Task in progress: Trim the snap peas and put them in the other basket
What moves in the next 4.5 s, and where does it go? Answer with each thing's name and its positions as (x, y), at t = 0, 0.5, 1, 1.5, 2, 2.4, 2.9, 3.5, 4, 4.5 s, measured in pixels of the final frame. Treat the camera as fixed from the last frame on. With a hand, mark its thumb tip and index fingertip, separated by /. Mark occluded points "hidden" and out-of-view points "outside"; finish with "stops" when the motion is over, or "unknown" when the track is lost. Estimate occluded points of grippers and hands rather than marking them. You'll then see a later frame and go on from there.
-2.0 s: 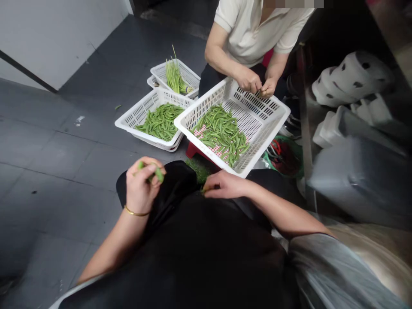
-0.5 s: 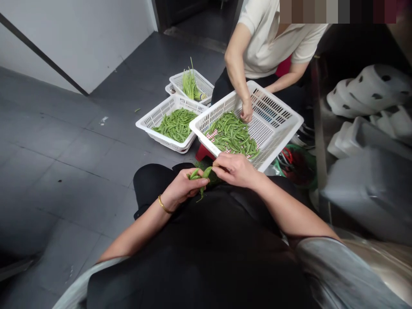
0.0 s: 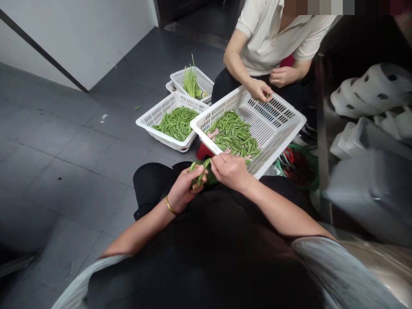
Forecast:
handful of snap peas: (194, 172) (192, 176) (190, 182) (182, 173) (196, 175) (191, 166) (184, 157) (195, 161) (193, 170) (178, 167)
green snap pea pod: (203, 171) (204, 170) (204, 176) (194, 168) (208, 165) (199, 164) hidden hidden hidden hidden
green snap pea pod: hidden hidden hidden hidden hidden hidden hidden (206, 172) (202, 176) (195, 166)
left hand: (206, 168)/(206, 174) (208, 178)/(201, 183) (200, 181)/(199, 177) (195, 173)/(194, 167) (209, 176)/(202, 179) (203, 166)/(203, 165) (189, 153)/(191, 152) (210, 164)/(205, 166) (205, 168)/(202, 173) (194, 168)/(192, 164)
right hand: (212, 161)/(215, 167) (216, 164)/(215, 170) (217, 173)/(218, 179) (207, 177)/(208, 174) (213, 167)/(212, 173) (217, 167)/(215, 173) (219, 143)/(219, 139) (211, 186)/(206, 184) (209, 167)/(211, 173) (206, 173)/(207, 172)

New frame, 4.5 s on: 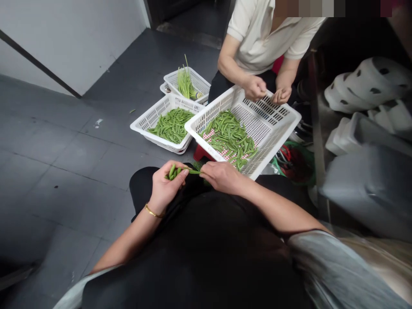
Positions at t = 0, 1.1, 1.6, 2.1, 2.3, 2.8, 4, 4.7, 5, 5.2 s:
handful of snap peas: (173, 173) (177, 167) (186, 172) (189, 177) (169, 170) (184, 184) (176, 172) (181, 171) (189, 172) (189, 181)
green snap pea pod: hidden hidden (199, 183) (199, 190) (189, 173) (201, 179) hidden hidden hidden hidden
green snap pea pod: hidden hidden hidden hidden hidden hidden hidden (221, 151) (201, 182) (197, 198)
left hand: (189, 173)/(186, 169) (188, 166)/(187, 164) (203, 171)/(203, 173) (201, 174)/(200, 182) (186, 166)/(186, 168) (199, 185)/(197, 184) (190, 165)/(186, 170) (197, 169)/(197, 167) (205, 175)/(203, 173) (202, 185)/(205, 184)
right hand: (202, 177)/(203, 175) (226, 153)/(226, 154) (209, 191)/(204, 187) (206, 176)/(209, 180) (228, 166)/(229, 168) (206, 175)/(210, 183) (230, 146)/(231, 147) (222, 153)/(222, 155) (204, 180)/(206, 179) (207, 175)/(209, 180)

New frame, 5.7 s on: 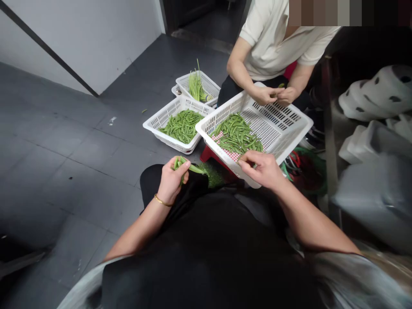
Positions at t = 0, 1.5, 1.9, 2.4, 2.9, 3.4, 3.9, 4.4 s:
green snap pea pod: hidden hidden hidden (211, 185) (193, 163) (211, 175) (180, 161) (184, 161)
right hand: (236, 164)/(238, 168) (239, 157)/(238, 158) (238, 147)/(236, 147) (220, 173)/(218, 175) (234, 161)/(232, 163) (214, 168)/(217, 178) (228, 177)/(224, 170) (232, 151)/(234, 153)

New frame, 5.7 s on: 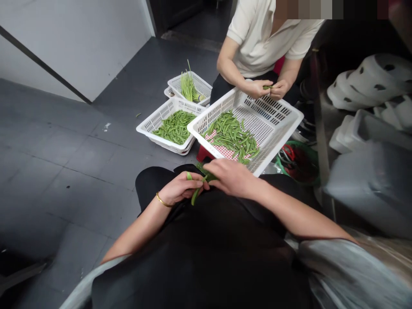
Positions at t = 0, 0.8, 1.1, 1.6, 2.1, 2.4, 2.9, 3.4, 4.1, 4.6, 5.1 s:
green snap pea pod: (196, 192) (167, 159) hidden hidden hidden hidden hidden hidden hidden hidden hidden
small bunch of snap peas: hidden (160, 158) (178, 162) (177, 160) (197, 153) (194, 154) (193, 164) (192, 168) (177, 157) (198, 184) (170, 142)
green snap pea pod: hidden hidden hidden hidden hidden (210, 161) (208, 177) (206, 184) (199, 166) (208, 186) (175, 146)
left hand: (203, 184)/(207, 190) (167, 151)/(172, 154) (193, 162)/(192, 165) (192, 159)/(192, 163) (212, 151)/(215, 156) (212, 154)/(213, 160) (212, 171)/(203, 171) (209, 174)/(204, 175) (196, 157)/(187, 160) (211, 192)/(209, 192) (174, 140)/(174, 147)
right hand: (216, 175)/(215, 171) (220, 171)/(223, 172) (205, 140)/(204, 135) (228, 146)/(225, 143) (234, 137)/(230, 135) (222, 163)/(213, 153) (209, 166)/(210, 165) (206, 168)/(206, 166) (216, 168)/(213, 163) (207, 178)/(212, 186) (228, 170)/(221, 164)

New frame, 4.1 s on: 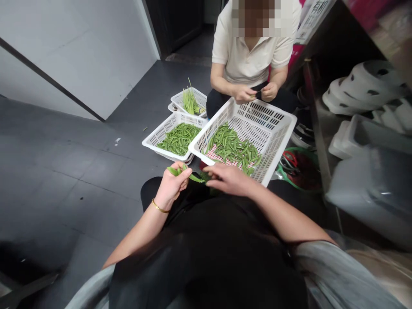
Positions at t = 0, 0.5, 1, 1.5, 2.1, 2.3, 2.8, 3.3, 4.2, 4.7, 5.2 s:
small bunch of snap peas: (174, 171) (196, 195) (169, 157) (179, 163) (183, 178) (184, 181) (162, 174) (186, 189) (176, 157) (197, 171) (190, 182)
green snap pea pod: (195, 178) (204, 196) (173, 160) hidden hidden hidden hidden hidden hidden hidden hidden
green snap pea pod: hidden hidden hidden hidden (195, 197) (192, 201) (184, 176) (200, 182) hidden hidden hidden
green snap pea pod: hidden hidden hidden hidden hidden hidden hidden hidden hidden (211, 180) (196, 199)
left hand: (192, 170)/(184, 173) (208, 202)/(206, 202) (172, 155)/(173, 161) (194, 162)/(195, 168) (199, 183)/(200, 189) (200, 187)/(200, 193) (179, 169)/(181, 170) (200, 189)/(198, 193) (182, 155)/(182, 160) (208, 172)/(207, 172) (204, 187)/(207, 188)
right hand: (211, 180)/(209, 174) (203, 189)/(208, 196) (225, 180)/(218, 174) (222, 157)/(224, 158) (202, 178)/(204, 181) (203, 183)/(205, 187) (225, 166)/(226, 170) (201, 175)/(204, 184) (228, 163)/(227, 164) (219, 183)/(222, 180) (216, 181)/(217, 186)

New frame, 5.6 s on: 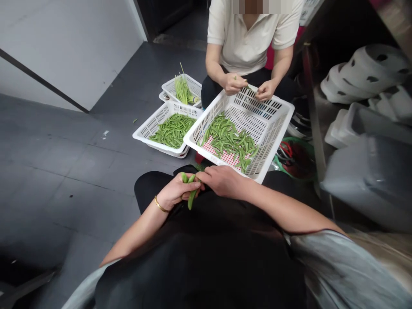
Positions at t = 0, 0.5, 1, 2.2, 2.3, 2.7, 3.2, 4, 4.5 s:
small bunch of snap peas: (187, 179) (158, 167) (170, 164) (165, 168) (165, 169) (173, 169) (179, 172) (180, 177) (184, 179)
green snap pea pod: (191, 197) (168, 172) hidden hidden hidden hidden hidden hidden hidden
green snap pea pod: hidden hidden hidden hidden hidden (214, 144) (195, 177) (188, 191) (195, 175)
left hand: (202, 184)/(203, 187) (170, 158)/(169, 163) (182, 162)/(182, 163) (178, 164)/(178, 166) (179, 166)/(180, 167) (190, 168)/(191, 167) (193, 169)/(194, 171) (195, 179)/(199, 181) (195, 178)/(195, 175)
right hand: (206, 181)/(202, 178) (212, 178)/(212, 178) (213, 141)/(216, 141) (229, 148)/(229, 146) (224, 154)/(224, 152) (219, 154)/(220, 152) (203, 182)/(204, 183) (209, 169)/(207, 162) (205, 171)/(205, 180)

